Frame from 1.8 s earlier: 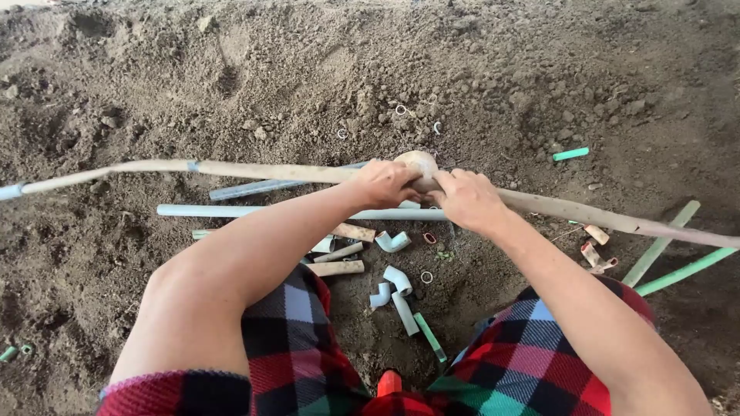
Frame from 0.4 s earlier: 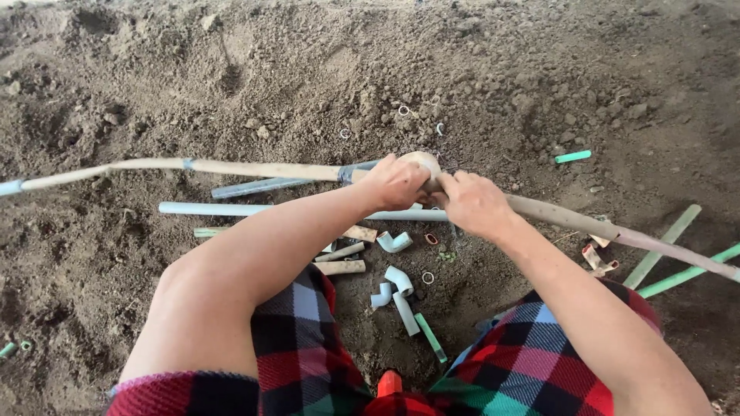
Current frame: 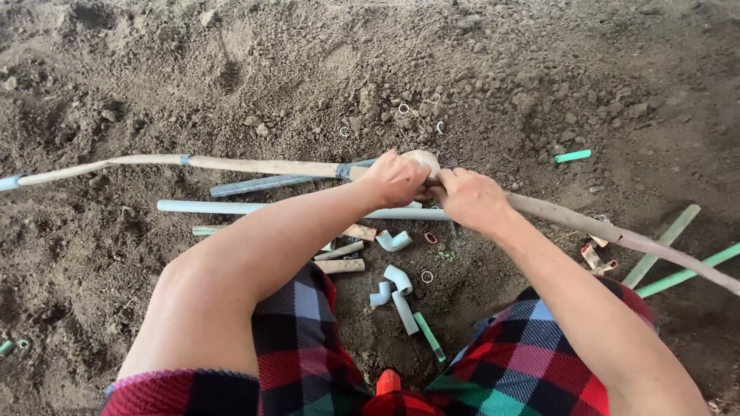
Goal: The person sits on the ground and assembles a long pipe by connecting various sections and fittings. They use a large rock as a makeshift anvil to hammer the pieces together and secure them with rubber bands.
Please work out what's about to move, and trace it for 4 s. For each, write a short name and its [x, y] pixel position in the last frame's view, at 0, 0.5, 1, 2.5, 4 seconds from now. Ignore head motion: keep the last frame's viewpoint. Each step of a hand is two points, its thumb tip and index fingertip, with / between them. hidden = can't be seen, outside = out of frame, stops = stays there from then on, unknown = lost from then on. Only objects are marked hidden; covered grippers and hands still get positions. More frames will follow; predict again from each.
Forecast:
right hand: [431, 190]/[442, 181] [451, 192]/[454, 182] [429, 194]/[441, 183] [439, 188]/[448, 177] [438, 198]/[444, 181]

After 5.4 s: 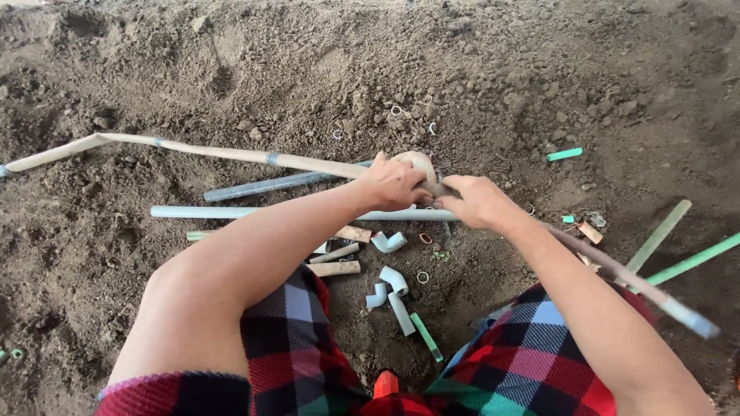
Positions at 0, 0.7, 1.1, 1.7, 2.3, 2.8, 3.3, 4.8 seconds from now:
long jointed beige and pink pipe: [312, 165] [305, 165] [281, 207] [288, 178] [292, 187] [296, 183] [298, 186] [290, 180]
left hand: [429, 195]/[420, 185] [429, 185]/[417, 175] [428, 190]/[415, 183] [397, 195]/[389, 185] [414, 209]/[408, 196] [414, 199]/[408, 185] stops
right hand: [439, 203]/[442, 187] [442, 190]/[445, 177] [436, 196]/[433, 178] [435, 204]/[439, 191] [426, 211]/[432, 199] [427, 201]/[435, 188] [439, 199]/[444, 190] [451, 207]/[455, 195]

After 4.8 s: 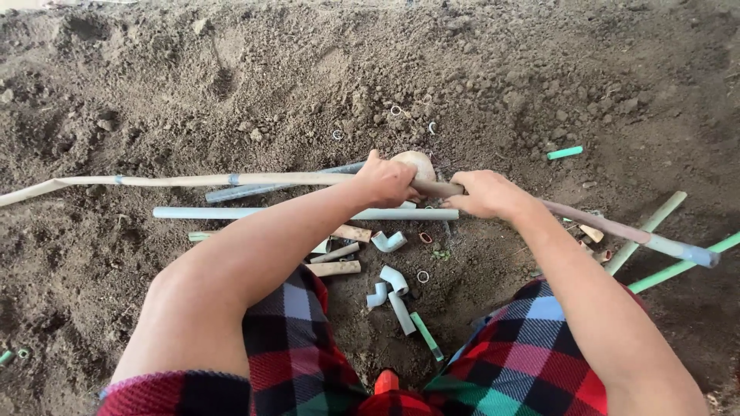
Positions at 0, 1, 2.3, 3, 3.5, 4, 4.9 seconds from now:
long jointed beige and pink pipe: [291, 178] [282, 173] [275, 173] [272, 172] [267, 170] [268, 170] [234, 173]
left hand: [416, 195]/[405, 183] [415, 195]/[407, 182] [428, 194]/[419, 184] [424, 190]/[414, 186] [413, 186]/[405, 180] [406, 183]/[400, 178] [406, 188]/[398, 185]
right hand: [450, 203]/[455, 192] [446, 202]/[453, 199] [468, 199]/[470, 201] [450, 204]/[453, 194] [454, 199]/[453, 192] [462, 199]/[461, 191] [463, 202]/[469, 198]

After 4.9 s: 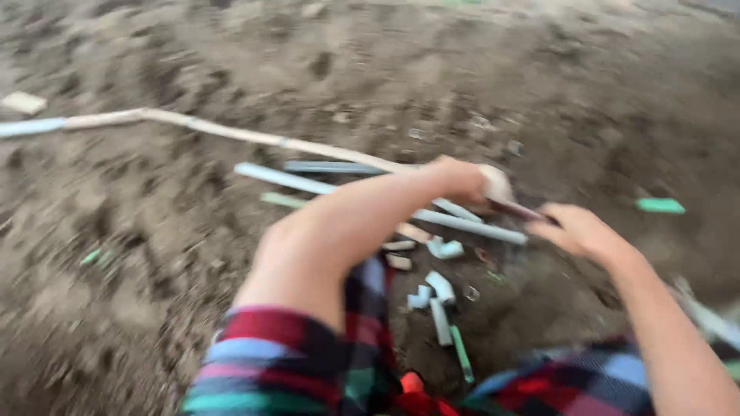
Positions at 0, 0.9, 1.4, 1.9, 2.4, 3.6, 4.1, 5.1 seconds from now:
long jointed beige and pink pipe: [330, 151] [320, 163] [359, 163] [345, 170] stops
light gray straight pipe: [318, 187] [318, 187] [318, 187] [318, 187] [330, 150] [362, 150] [360, 156] [342, 204]
left hand: [477, 203]/[468, 197] [499, 220]/[492, 200] [421, 215]/[416, 205] [342, 217]/[337, 205] [383, 199]/[386, 172] [393, 284]/[399, 261] [394, 285]/[396, 264] [337, 202]/[330, 200]
right hand: [536, 231]/[543, 228] [566, 243]/[561, 221] [564, 215]/[554, 195] [538, 239]/[536, 224] [489, 272]/[491, 266] [490, 259]/[488, 244] [479, 271]/[487, 264] [440, 231]/[446, 236]

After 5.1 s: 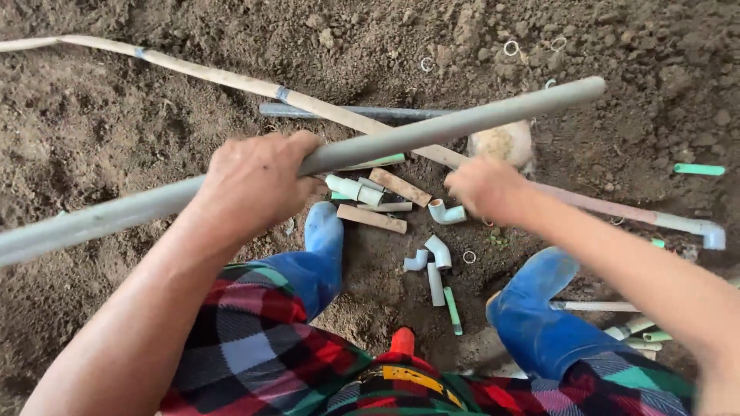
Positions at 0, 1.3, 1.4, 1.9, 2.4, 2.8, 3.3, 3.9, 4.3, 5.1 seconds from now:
light gray straight pipe: [324, 158] [333, 189] [332, 191] [340, 200] [351, 205] [383, 209] [398, 212] [417, 242] [420, 227] [420, 227]
dark gray pipe: [376, 114] [402, 148] [441, 192] [392, 186] [392, 186] [392, 186] [392, 186] [392, 186] [450, 203] [493, 214]
short beige pipe piece: [387, 207] [387, 207] [387, 207] [400, 211] [413, 216] [563, 267] [591, 270] [566, 265] [591, 270] [619, 282]
left hand: [313, 175]/[303, 166] [345, 204]/[336, 178] [348, 213]/[341, 179] [356, 223]/[356, 191] [353, 230]/[355, 193] [362, 237]/[359, 202] [370, 240]/[366, 206] [415, 258]/[418, 234] [393, 192]/[391, 183] [412, 192]/[407, 160]
right hand: [456, 181]/[462, 188] [530, 216]/[521, 200] [523, 224]/[529, 203] [407, 219]/[387, 208] [450, 221]/[444, 221] [574, 283]/[584, 286] [546, 278]/[550, 282] [541, 270]/[545, 280] [554, 275]/[555, 291] [605, 272]/[596, 279]

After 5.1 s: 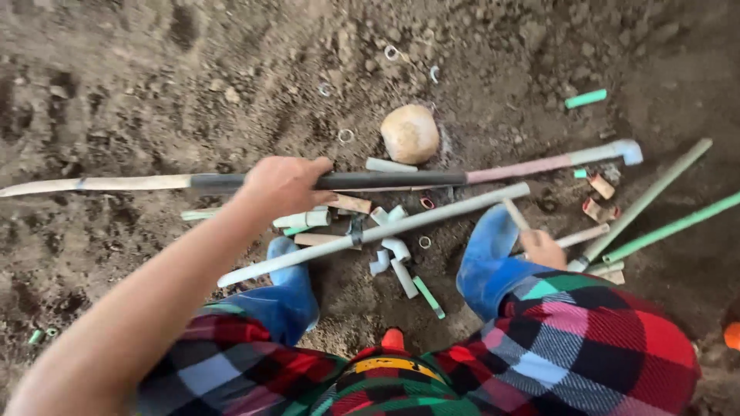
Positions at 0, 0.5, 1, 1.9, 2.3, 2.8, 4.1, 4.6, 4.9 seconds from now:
dark gray pipe: [333, 180] [317, 207] [174, 251] [230, 261] [251, 266] [287, 261] hidden hidden hidden
short beige pipe piece: [519, 220] [433, 151] [325, 263] hidden hidden [383, 248] hidden hidden hidden
left hand: [327, 198]/[318, 175] [281, 208]/[272, 199] [297, 202]/[308, 164] [326, 222]/[331, 178] [345, 224]/[344, 179] [365, 222]/[363, 181] [291, 225]/[290, 208] [300, 225]/[287, 225] [306, 235]/[297, 233]
right hand: [533, 221]/[533, 231] [483, 118]/[470, 118] [497, 157]/[492, 120] [463, 195]/[440, 168] [451, 174]/[461, 133] [459, 130]/[465, 125] unknown

